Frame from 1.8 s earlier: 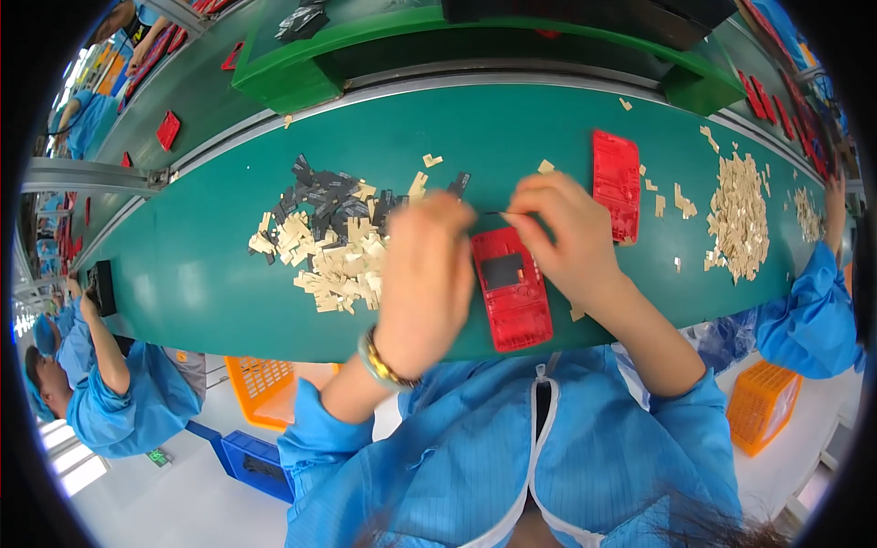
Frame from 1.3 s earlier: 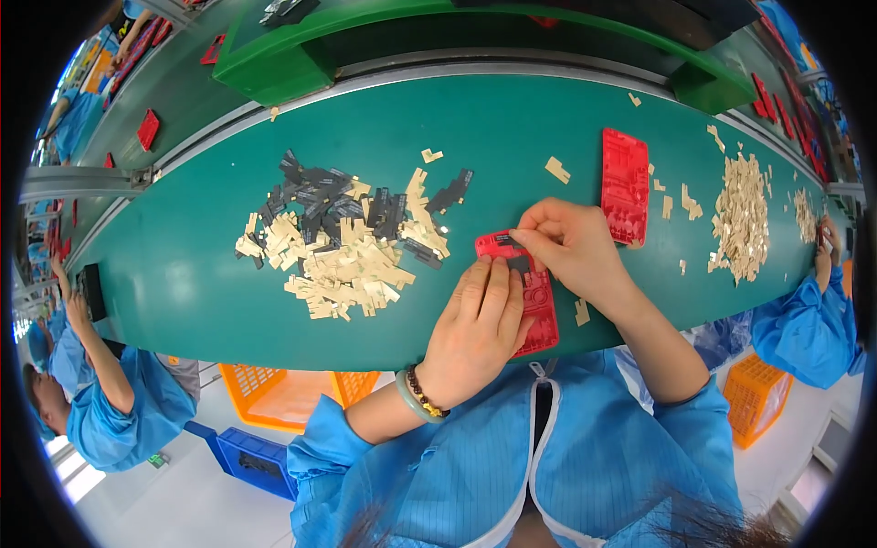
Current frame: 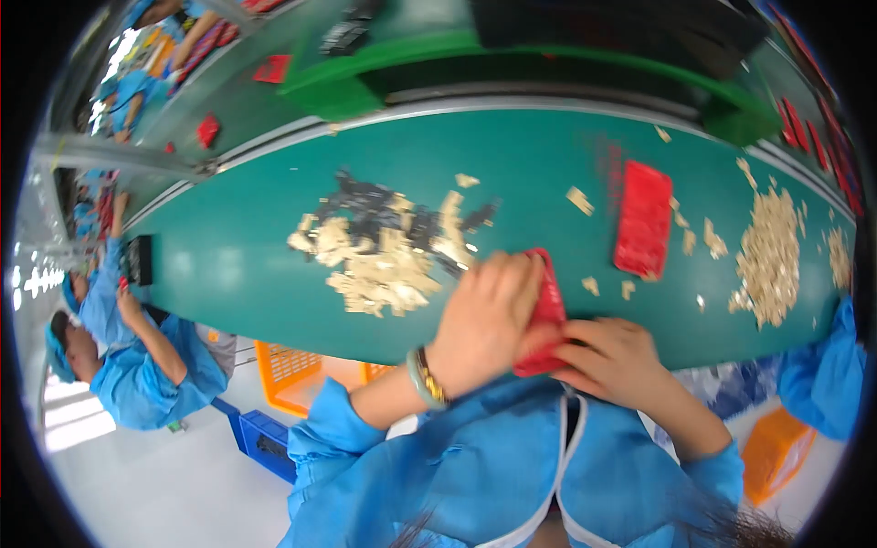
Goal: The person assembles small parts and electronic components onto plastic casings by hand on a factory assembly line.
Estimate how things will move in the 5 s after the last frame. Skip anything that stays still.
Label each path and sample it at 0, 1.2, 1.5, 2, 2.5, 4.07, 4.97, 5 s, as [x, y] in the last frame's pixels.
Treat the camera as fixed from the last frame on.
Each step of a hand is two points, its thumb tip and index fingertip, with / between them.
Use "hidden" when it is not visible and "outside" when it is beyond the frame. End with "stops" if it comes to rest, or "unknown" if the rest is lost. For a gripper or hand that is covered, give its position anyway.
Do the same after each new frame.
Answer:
red plastic casing: [543, 312] [283, 180] [196, 110] [184, 139] stops
red plastic casing: [643, 219] [569, 279] [542, 284] stops
small black adhesive strip: hidden [480, 216] [480, 216] [479, 218] [470, 230] [552, 322] hidden hidden
left hand: [546, 328]/[541, 259] [295, 193]/[300, 176] [232, 121]/[227, 111] [452, 261]/[460, 207] [448, 256]/[440, 221] [532, 341]/[540, 323] [522, 287]/[538, 287] [525, 289]/[545, 289]
right hand: [562, 372]/[565, 346] [578, 347]/[564, 334] [518, 237]/[505, 224] [501, 215]/[496, 205] [497, 227]/[497, 218] [556, 333]/[573, 322] [593, 291]/[599, 272] [575, 294]/[578, 275]

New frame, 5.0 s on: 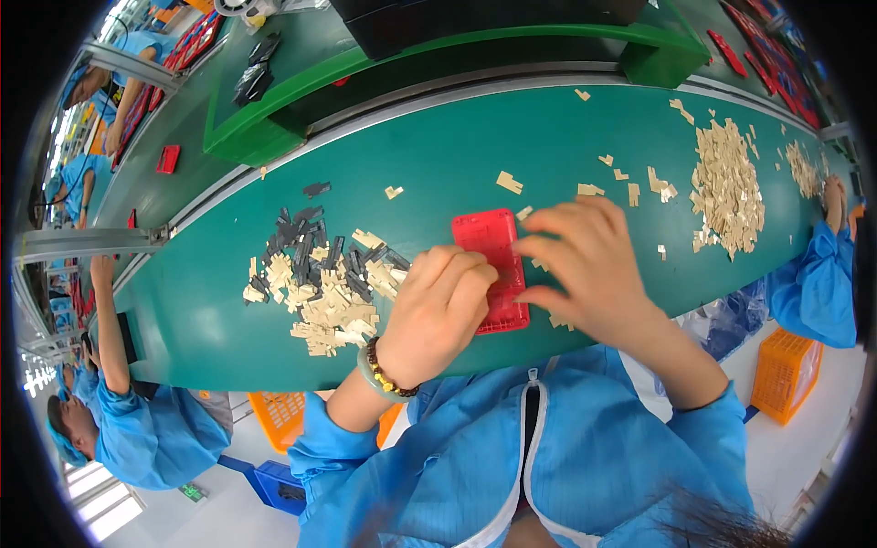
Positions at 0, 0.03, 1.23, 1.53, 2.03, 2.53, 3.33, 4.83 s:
red plastic casing: [493, 267] [494, 268] [512, 288] [515, 281] [513, 288] [199, 188] [143, 190] [143, 190]
left hand: [471, 281]/[484, 278] [474, 283]/[491, 278] [511, 316]/[497, 274] [507, 308]/[496, 262] [511, 268]/[501, 232] [196, 221]/[184, 202] [261, 269]/[257, 261] [441, 253]/[446, 247]
right hand: [543, 268]/[543, 248] [524, 275]/[521, 256] [491, 239]/[496, 235] [513, 250]/[511, 233] [539, 338]/[534, 321] [419, 168]/[395, 128] [362, 75]/[361, 69] [490, 41]/[476, 22]

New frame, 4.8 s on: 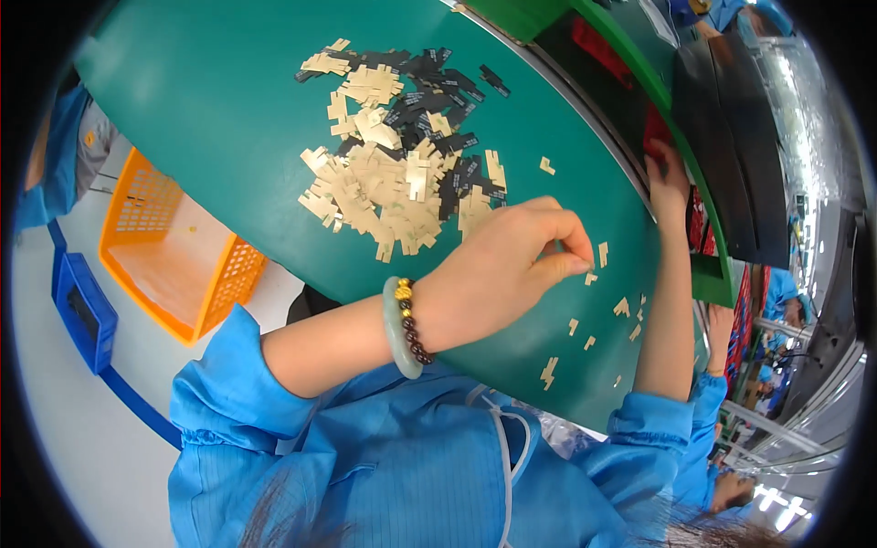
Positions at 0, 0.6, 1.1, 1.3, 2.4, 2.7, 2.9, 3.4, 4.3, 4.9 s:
red plastic casing: [656, 137] [583, 269] [600, 275] [600, 275] [600, 275] [574, 278] [580, 274] [602, 278] [591, 292] outside
small black adhesive strip: hidden [577, 284] [579, 324] hidden hidden [571, 228] [565, 227] [576, 231] hidden hidden
left hand: [573, 259]/[576, 258] [564, 285]/[599, 238] [569, 330]/[574, 328] [565, 368]/[577, 362] [559, 234]/[585, 205] [533, 293]/[557, 256] [533, 293]/[558, 258] [546, 288]/[567, 260] [556, 253]/[560, 227] [480, 179]/[493, 171]
right hand: [647, 157]/[654, 139] [591, 294]/[616, 268] [574, 336]/[595, 321] [580, 331]/[583, 325] [597, 289]/[615, 280] [581, 226]/[577, 234] [577, 226]/[573, 234] [577, 240]/[583, 233] [547, 335]/[554, 313] [677, 225]/[683, 214]

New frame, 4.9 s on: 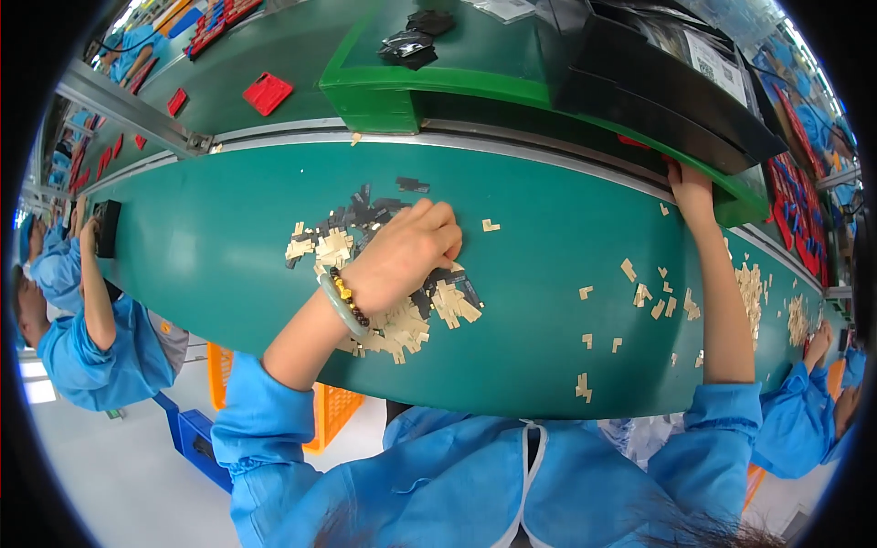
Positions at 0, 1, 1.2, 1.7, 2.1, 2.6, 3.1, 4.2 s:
small black adhesive strip: hidden [561, 365] [576, 388] [561, 368] [562, 364] [543, 306] [525, 261] [537, 285]
left hand: [444, 262]/[448, 252] [553, 381]/[560, 372] [554, 385]/[564, 380] [544, 380]/[558, 367] [539, 366]/[560, 362] [487, 300]/[508, 266] [522, 336]/[525, 295] [519, 298]/[522, 282]
right hand: [672, 162]/[671, 146] [562, 374]/[574, 355] [572, 381]/[571, 368] [557, 381]/[574, 364] [584, 372]/[594, 365] [557, 265]/[566, 257] [536, 259]/[536, 264] [541, 299]/[543, 283]

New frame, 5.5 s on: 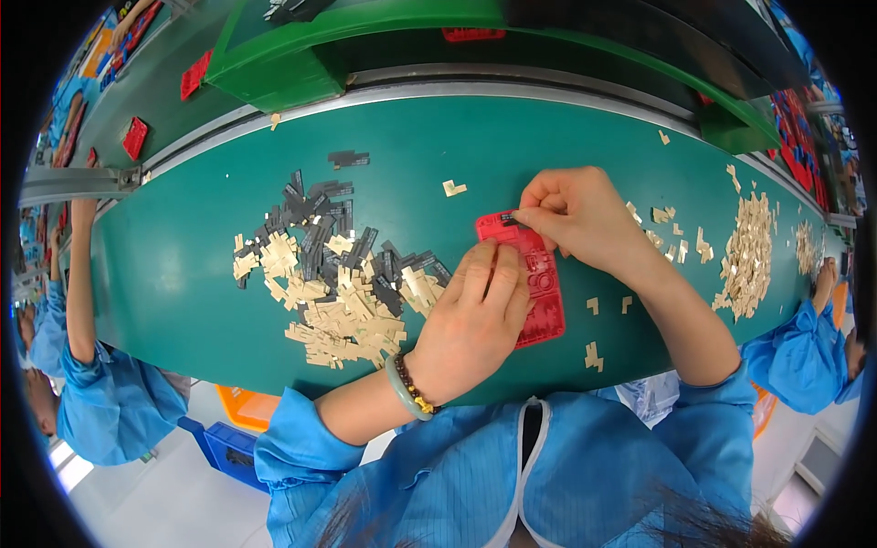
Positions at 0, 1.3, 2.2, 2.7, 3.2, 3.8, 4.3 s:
red plastic casing: [530, 279] [533, 292] [156, 97] stops
red plastic casing with black patch: hidden hidden hidden [777, 183] [539, 293] stops
small black adhesive strip: hidden hidden [352, 262] [391, 235] [534, 322] [565, 329] [576, 354]
left hand: [515, 302]/[515, 265] [526, 242]/[525, 208] [371, 282]/[360, 276] [385, 239]/[396, 223] [523, 359]/[539, 345] [545, 334]/[550, 321] [565, 359]/[571, 348]
right hand: [519, 211]/[528, 217] [551, 337]/[542, 321] [720, 126]/[721, 112] [769, 200]/[773, 200] [534, 345]/[525, 314] [587, 342]/[593, 329] [583, 346]/[577, 340]

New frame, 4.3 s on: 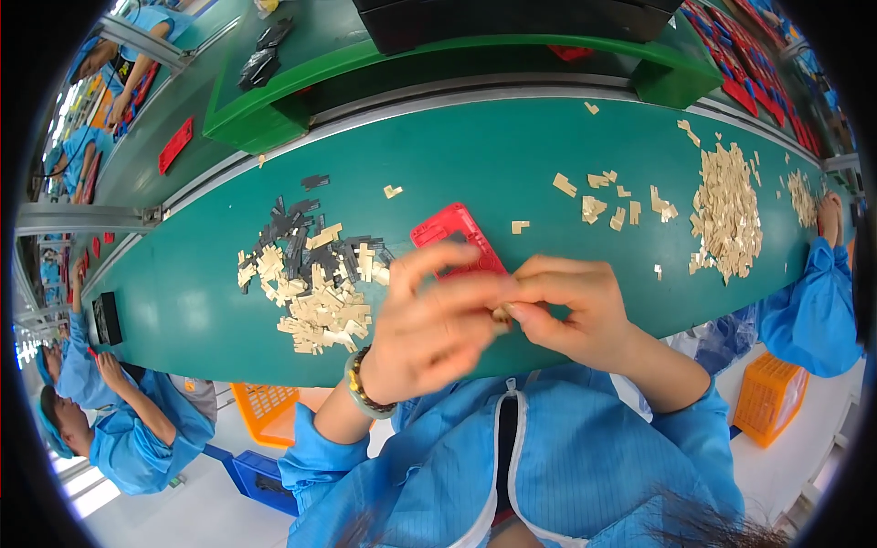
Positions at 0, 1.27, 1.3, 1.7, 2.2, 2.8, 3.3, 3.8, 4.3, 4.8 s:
red plastic casing with black patch: [459, 247] [459, 247] [459, 270] [470, 267] [465, 267] [465, 267] [475, 277] [456, 270] [318, 196] [192, 133]
red plastic casing: hidden hidden hidden hidden hidden hidden [733, 83] [704, 82] [749, 159] [471, 274]
small black adhesive strip: [502, 314] [443, 208] [442, 210] [451, 222] [446, 225] [444, 217] hidden hidden hidden hidden
left hand: [492, 320]/[489, 306] [425, 275]/[423, 239] [438, 282]/[439, 250] [473, 300]/[459, 262] [471, 290]/[459, 254] [456, 282]/[452, 248] [449, 253]/[437, 214] [454, 331]/[447, 271] [334, 133]/[323, 85] [376, 282]/[374, 270]
right hand: [511, 308]/[498, 300] [461, 223]/[465, 216] [460, 210]/[466, 205] [456, 214]/[464, 216] [452, 220]/[462, 218] [475, 233]/[463, 217] [663, 190]/[666, 176] [726, 104]/[723, 96] [740, 171]/[753, 180] [482, 344]/[470, 320]

